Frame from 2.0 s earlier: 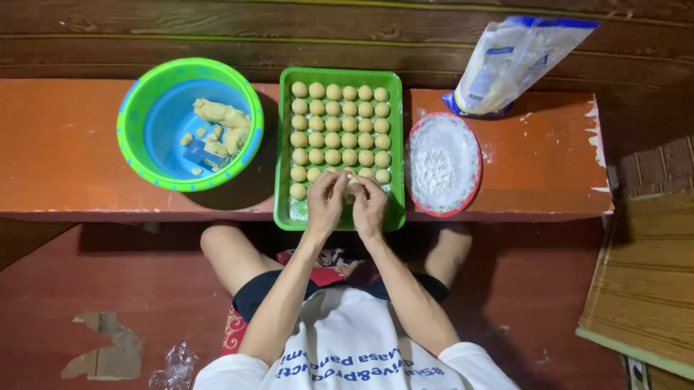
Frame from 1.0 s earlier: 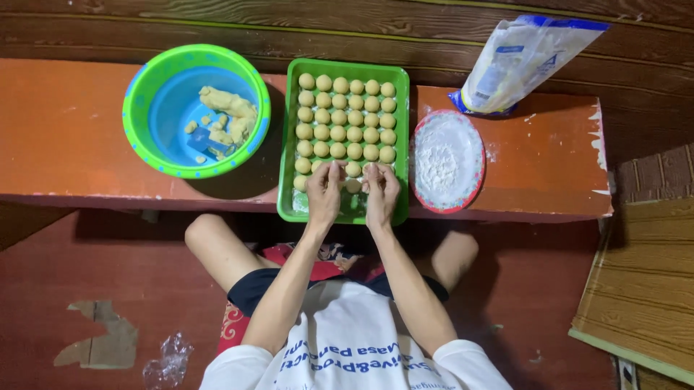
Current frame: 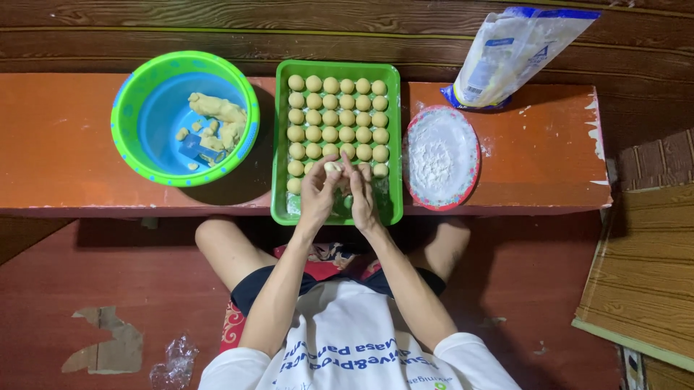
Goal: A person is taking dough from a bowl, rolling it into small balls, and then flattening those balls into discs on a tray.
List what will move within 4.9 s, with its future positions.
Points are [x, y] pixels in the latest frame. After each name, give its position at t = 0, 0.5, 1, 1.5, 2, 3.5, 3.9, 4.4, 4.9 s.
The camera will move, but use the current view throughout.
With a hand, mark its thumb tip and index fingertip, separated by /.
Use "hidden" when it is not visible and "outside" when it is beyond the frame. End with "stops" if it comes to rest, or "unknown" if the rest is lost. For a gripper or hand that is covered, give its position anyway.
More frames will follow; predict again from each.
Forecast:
left hand: [336, 171]/[336, 156] [339, 176]/[334, 148] [318, 165]/[332, 167] [314, 164]/[327, 183] [337, 176]/[330, 147] [333, 156]/[338, 120] [346, 160]/[349, 127] [309, 142]/[324, 106] [332, 171]/[314, 103]
right hand: [356, 172]/[346, 152] [352, 170]/[343, 155] [338, 183]/[330, 168] [350, 173]/[342, 161] [348, 160]/[344, 134] [344, 141]/[350, 105] [343, 161]/[353, 119] [320, 181]/[320, 139] [323, 147]/[324, 97]

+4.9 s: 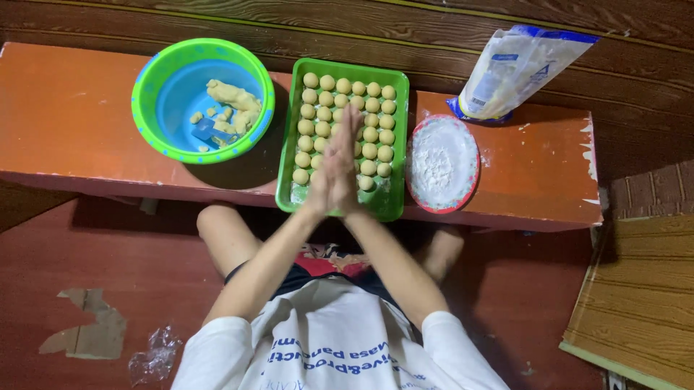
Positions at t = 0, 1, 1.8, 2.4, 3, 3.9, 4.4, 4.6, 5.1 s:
small piece of pale yellow dough: hidden [348, 148] [359, 166] [362, 171] [349, 166] [349, 163] [342, 159] [338, 157] [334, 161]
left hand: [342, 161]/[329, 100] [356, 148]/[348, 145] [361, 163]/[365, 164] [358, 169]/[365, 172] [352, 166]/[352, 159] [356, 169]/[344, 145] [348, 162]/[332, 140] [343, 159]/[326, 138] [333, 155]/[319, 138]
right hand: [336, 137]/[341, 92] [347, 172]/[338, 175] [357, 172]/[350, 176] [358, 172]/[352, 180] [355, 166]/[348, 179] [355, 176]/[360, 161] [352, 179]/[356, 168] [349, 176]/[354, 162] [353, 178]/[362, 170]

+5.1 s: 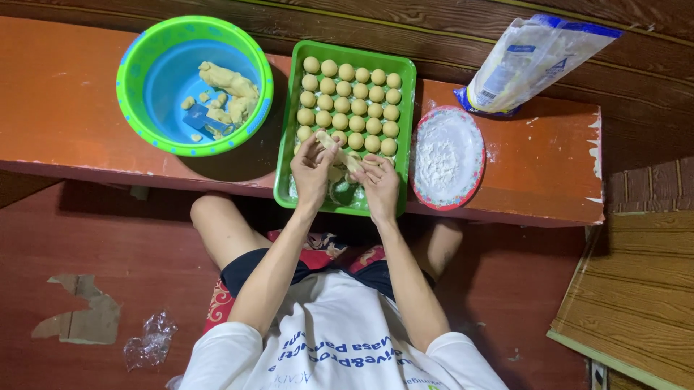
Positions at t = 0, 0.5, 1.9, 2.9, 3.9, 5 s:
small piece of pale yellow dough: [338, 153] [343, 154] [345, 164] [346, 172] stops
left hand: [338, 147]/[323, 128] [328, 142]/[323, 129] [341, 148]/[351, 152] [353, 163]/[345, 150] [348, 162]/[357, 163] [345, 167]/[348, 168]
right hand: [357, 171]/[366, 162] [354, 171]/[356, 156] [348, 178]/[356, 156] [350, 181]/[359, 155] [347, 179]/[365, 148] [346, 179]/[350, 160]

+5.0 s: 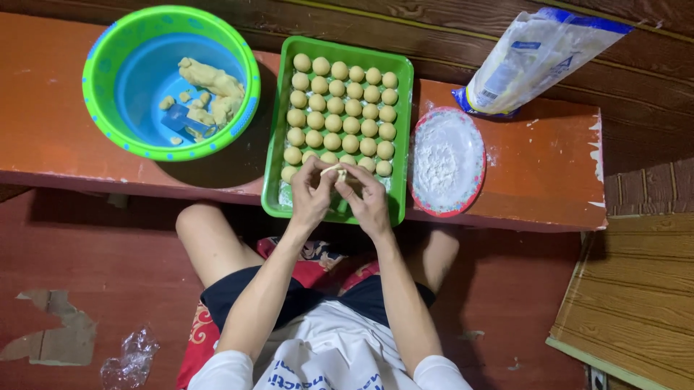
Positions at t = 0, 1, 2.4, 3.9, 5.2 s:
small piece of pale yellow dough: [337, 171] [361, 176] [349, 174] hidden hidden
left hand: [334, 168]/[337, 170] [368, 197]/[366, 162] [340, 165]/[355, 172] [305, 180]/[318, 122] [269, 218]/[303, 140]
right hand: [335, 182]/[340, 162] [366, 170]/[373, 150] [346, 180]/[345, 152] [335, 150]/[347, 94] [292, 197]/[302, 135]

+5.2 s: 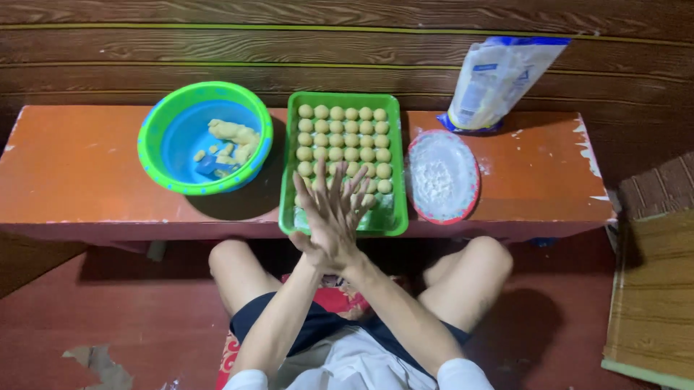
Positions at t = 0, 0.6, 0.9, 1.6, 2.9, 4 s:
left hand: [290, 221]/[315, 162] [289, 178]/[335, 150] [297, 171]/[336, 157] [303, 174]/[337, 148] [245, 206]/[284, 156] [266, 210]/[287, 159]
right hand: [309, 208]/[314, 158] [322, 182]/[331, 131] [331, 178]/[338, 123] [320, 183]/[329, 129] [256, 211]/[257, 148] [287, 208]/[289, 143]

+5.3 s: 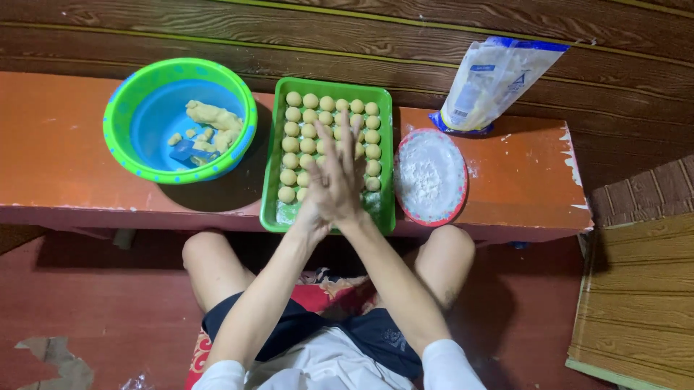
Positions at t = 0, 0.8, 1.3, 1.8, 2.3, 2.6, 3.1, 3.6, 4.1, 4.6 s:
left hand: [312, 190]/[310, 143] [336, 168]/[328, 145] [326, 157]/[328, 170] [324, 156]/[324, 160] [328, 164]/[319, 150] [325, 160]/[324, 160] stops
right hand: [310, 168]/[318, 129] [327, 164]/[328, 147] [322, 176]/[325, 147] [332, 169]/[327, 151] [324, 169]/[335, 148] [331, 168]/[338, 146] [316, 175]/[324, 157] [331, 164]/[330, 158] [329, 168]/[337, 151] [327, 172]/[330, 158]

